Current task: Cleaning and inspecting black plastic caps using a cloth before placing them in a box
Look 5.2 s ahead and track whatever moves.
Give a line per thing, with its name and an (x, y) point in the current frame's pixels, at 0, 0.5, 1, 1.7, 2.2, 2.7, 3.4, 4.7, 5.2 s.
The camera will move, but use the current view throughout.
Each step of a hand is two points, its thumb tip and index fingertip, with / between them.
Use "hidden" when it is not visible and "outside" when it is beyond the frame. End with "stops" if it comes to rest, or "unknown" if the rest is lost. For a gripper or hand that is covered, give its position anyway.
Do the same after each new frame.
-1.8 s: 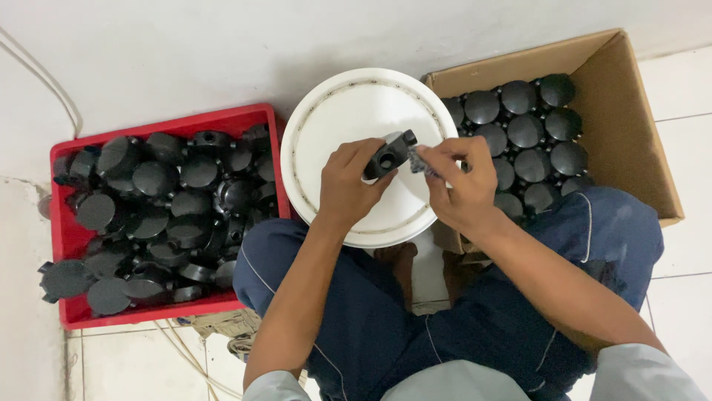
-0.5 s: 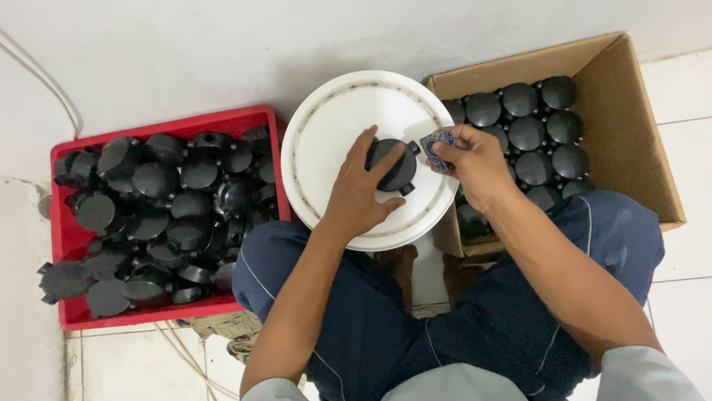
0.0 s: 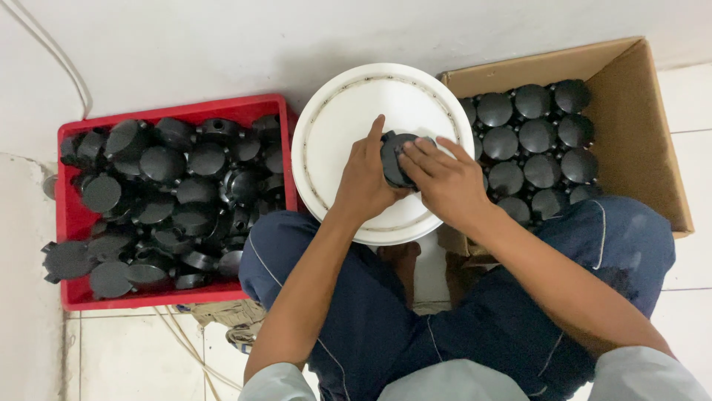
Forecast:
black plastic cap: (400, 159) (394, 160) (395, 160) (398, 159) (387, 138) (390, 131) (589, 140) (464, 113) (464, 105)
small blue patterned cloth: (424, 145) hidden hidden (409, 140) (408, 177) (410, 184) stops
left hand: (408, 190)/(379, 118) (407, 189)/(380, 126) (408, 185)/(379, 128) (407, 186)/(377, 126) (401, 172)/(364, 119) (393, 152)/(382, 119) (561, 141)/(564, 152) (474, 140)/(460, 136) (481, 121)/(458, 122)
right hand: (415, 166)/(401, 159) (402, 156)/(388, 149) (410, 156)/(396, 146) (403, 169)/(386, 162) (428, 198)/(408, 188) (438, 174)/(430, 145) (623, 160)/(624, 126) (479, 123)/(489, 121) (471, 125)/(480, 131)

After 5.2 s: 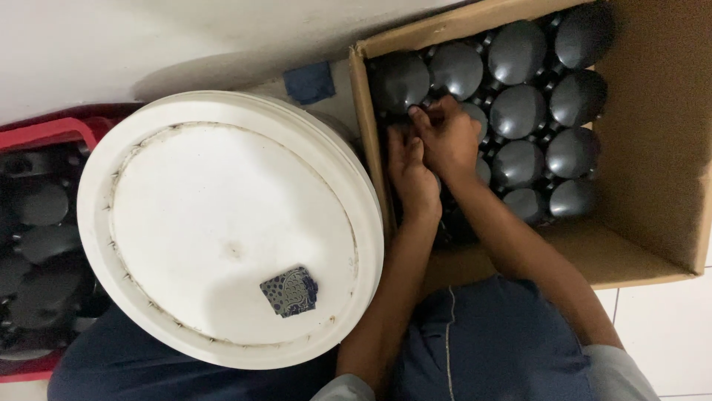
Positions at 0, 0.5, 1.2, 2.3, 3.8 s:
left hand: (420, 121)/(391, 108) (418, 133)/(397, 119) (440, 326)/(422, 222) (35, 305)/(57, 283) outside
right hand: (413, 110)/(430, 112) (429, 120)/(444, 113) (583, 173)/(583, 206) outside/(10, 260) outside

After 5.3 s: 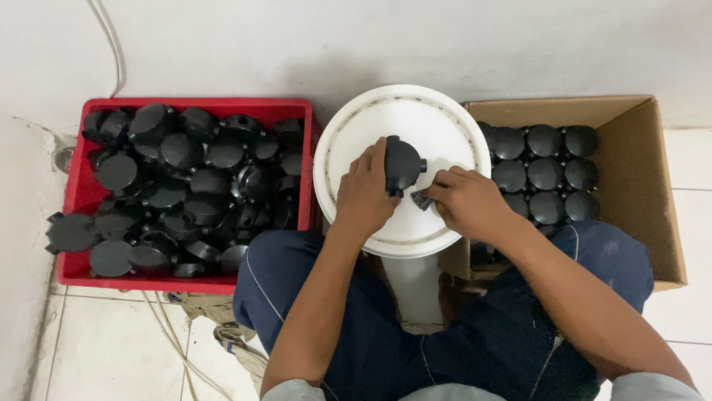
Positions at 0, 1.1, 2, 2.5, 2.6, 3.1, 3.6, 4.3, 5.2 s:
small blue patterned cloth: (422, 198) (433, 185) (444, 165) (417, 162) (422, 169) (415, 149) (431, 171) (423, 169) (422, 168)
left hand: (397, 200)/(382, 140) (424, 184)/(421, 170) (410, 202)/(387, 147) (412, 209)/(391, 143) stops
right hand: (439, 202)/(435, 199) (439, 182)/(427, 156) (445, 164)/(443, 152) (425, 180)/(412, 170) (425, 189)/(412, 180) (420, 169)/(406, 158) (434, 187)/(423, 179) (428, 187)/(415, 178) (425, 187)/(414, 178)

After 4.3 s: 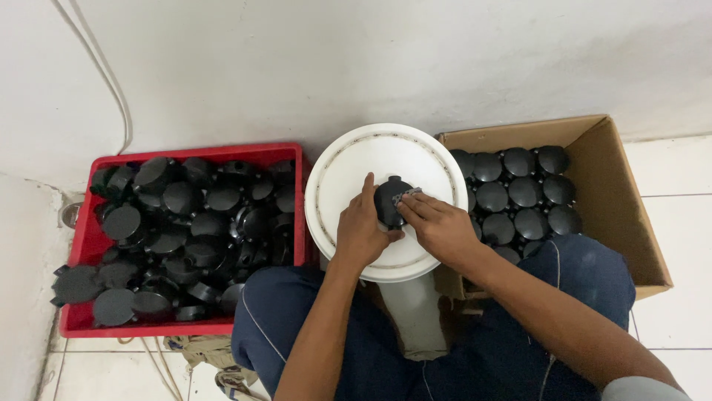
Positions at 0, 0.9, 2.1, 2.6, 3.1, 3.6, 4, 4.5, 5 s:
small blue patterned cloth: (405, 197) (404, 196) (409, 192) (408, 192) (404, 187) (406, 206) (403, 180) (418, 190) (402, 202)
right hand: (412, 213)/(399, 206) (409, 214)/(398, 206) (419, 205)/(408, 197) (417, 206)/(406, 198) (419, 197)/(405, 190) (407, 225)/(395, 221) (406, 195)/(393, 188) (426, 203)/(412, 195) (403, 222)/(391, 215)

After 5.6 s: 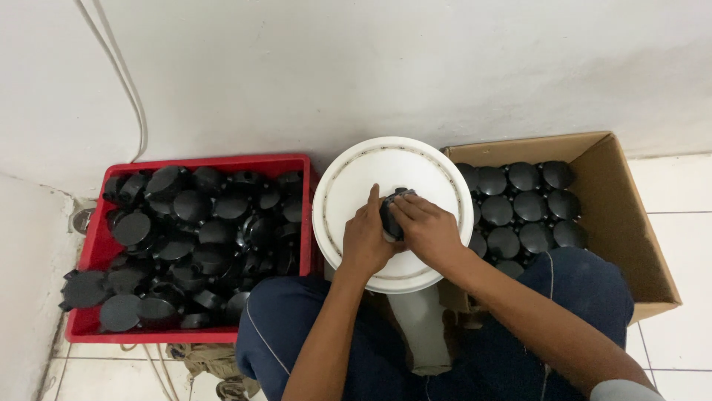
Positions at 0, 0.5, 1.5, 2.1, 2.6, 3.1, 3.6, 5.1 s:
small blue patterned cloth: (400, 196) (419, 209) (410, 201) (404, 222) (414, 196) (402, 197) (409, 220) (414, 221)
right hand: (402, 215)/(391, 207) (424, 224)/(411, 217) (418, 217)/(406, 208) (413, 237)/(399, 232) (421, 213)/(407, 204) (407, 215)/(393, 207) (411, 241)/(401, 235) (420, 236)/(406, 231)

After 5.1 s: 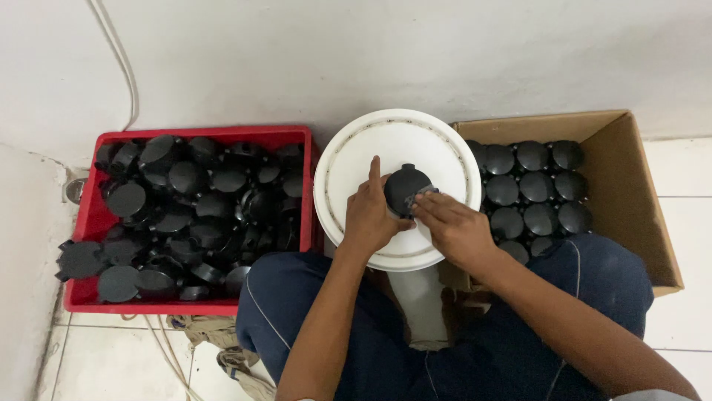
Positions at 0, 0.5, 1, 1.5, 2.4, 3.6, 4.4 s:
small blue patterned cloth: (421, 198) (406, 178) (409, 167) (406, 188) (406, 180) (442, 202) (436, 179)
left hand: (411, 227)/(376, 159) (410, 226)/(369, 157) (414, 228)/(372, 157) (402, 221)/(368, 157) (410, 230)/(369, 158) (413, 228)/(415, 177) (436, 215)/(410, 172)
right hand: (427, 214)/(412, 208) (403, 202)/(390, 196) (413, 181)/(400, 173) (405, 212)/(394, 208) (404, 204)/(396, 196) (446, 190)/(439, 178) (447, 186)/(435, 175)

